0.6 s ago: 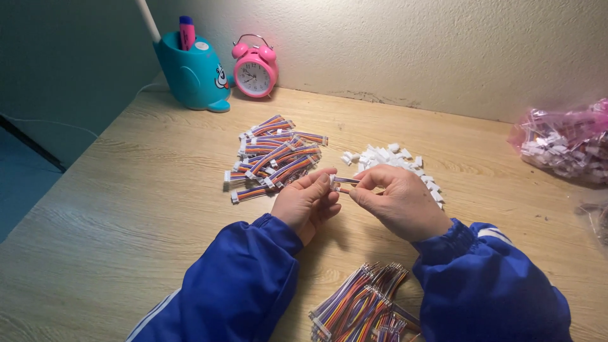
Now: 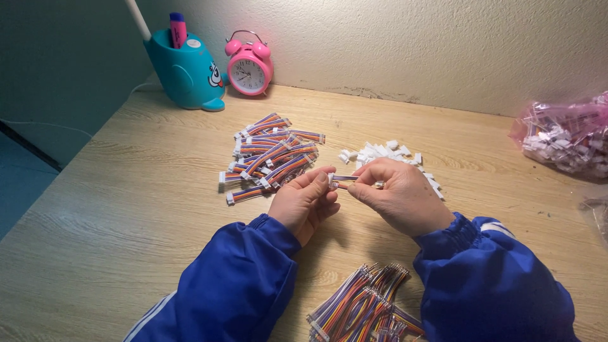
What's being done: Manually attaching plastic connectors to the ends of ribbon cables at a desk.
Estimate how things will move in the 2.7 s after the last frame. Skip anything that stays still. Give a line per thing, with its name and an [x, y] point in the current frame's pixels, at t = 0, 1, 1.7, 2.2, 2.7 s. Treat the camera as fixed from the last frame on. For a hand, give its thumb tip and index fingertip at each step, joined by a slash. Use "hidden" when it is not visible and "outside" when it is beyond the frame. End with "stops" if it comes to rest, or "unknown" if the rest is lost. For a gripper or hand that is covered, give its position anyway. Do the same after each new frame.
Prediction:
left hand: [325, 172]/[333, 169] [330, 175]/[335, 172] [333, 181]/[338, 172] stops
right hand: [349, 187]/[355, 193] [354, 192]/[359, 195] [358, 192]/[363, 198] stops

